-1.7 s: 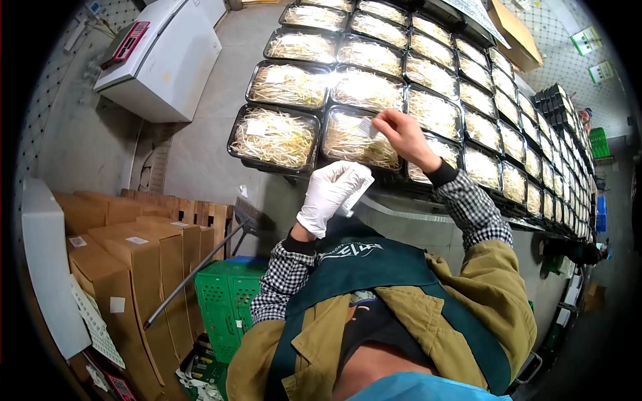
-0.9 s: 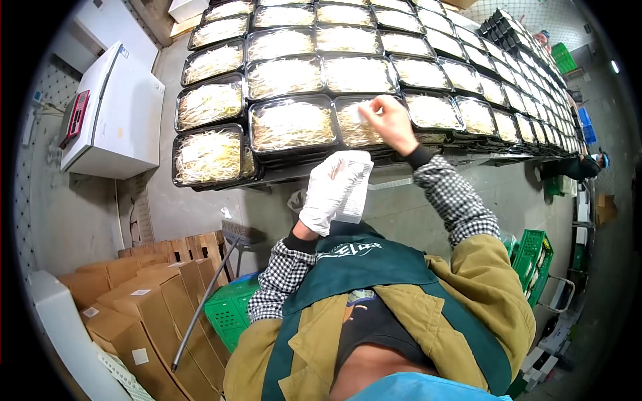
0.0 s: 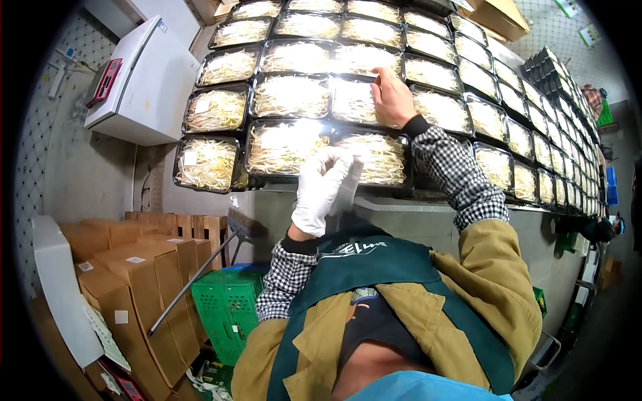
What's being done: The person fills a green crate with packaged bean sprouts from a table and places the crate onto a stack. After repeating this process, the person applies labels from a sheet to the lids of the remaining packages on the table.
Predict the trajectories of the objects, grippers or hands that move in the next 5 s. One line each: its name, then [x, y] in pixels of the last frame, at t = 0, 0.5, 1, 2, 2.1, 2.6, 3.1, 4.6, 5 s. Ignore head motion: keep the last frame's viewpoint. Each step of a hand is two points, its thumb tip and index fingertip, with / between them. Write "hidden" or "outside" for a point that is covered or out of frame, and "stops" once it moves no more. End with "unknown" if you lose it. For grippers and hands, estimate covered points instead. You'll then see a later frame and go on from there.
white label sheet: [348, 182] [369, 156] [371, 137] [394, 133] [389, 130] [385, 140] [446, 146] [470, 142] [461, 147]
small white label: hidden hidden hidden hidden hidden [378, 123] [419, 17] [422, 17] hidden
left hand: [349, 157]/[352, 160] [373, 135]/[375, 127] [365, 113]/[367, 111] [394, 111]/[388, 102] [389, 114]/[381, 104] [374, 113]/[379, 127] [446, 137]/[435, 119] [465, 124]/[461, 134] [459, 123]/[458, 125]
right hand: [370, 87]/[375, 79] [359, 42]/[367, 44] [377, 97]/[370, 101] outside outside/[371, 2] [396, 120]/[383, 125] [418, 14]/[427, 16] [428, 12]/[430, 11] [453, 65]/[445, 69]

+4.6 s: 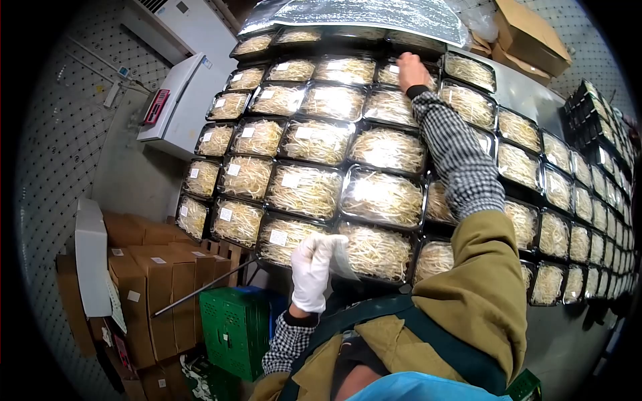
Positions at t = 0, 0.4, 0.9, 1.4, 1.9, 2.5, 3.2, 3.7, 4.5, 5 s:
white label sheet: [341, 257] [351, 255] [344, 270] [346, 286] [332, 284] [329, 306] [336, 327] [390, 345] [435, 316] [449, 284]
left hand: [329, 238]/[338, 244] [350, 229]/[357, 227] [336, 247]/[341, 248] [352, 267]/[359, 256] [325, 267]/[329, 274] [328, 295]/[330, 301] [337, 317]/[344, 316] [404, 334]/[411, 328] [444, 304]/[449, 290] [451, 268]/[453, 270]
right hand: [399, 62]/[403, 60] [374, 146]/[373, 149] [379, 101]/[384, 94] [373, 134]/[383, 134] [329, 271]/[331, 270] [351, 241]/[359, 240] [366, 256]/[375, 246] [444, 264]/[456, 265] [450, 189]/[458, 182] [468, 225]/[464, 226]

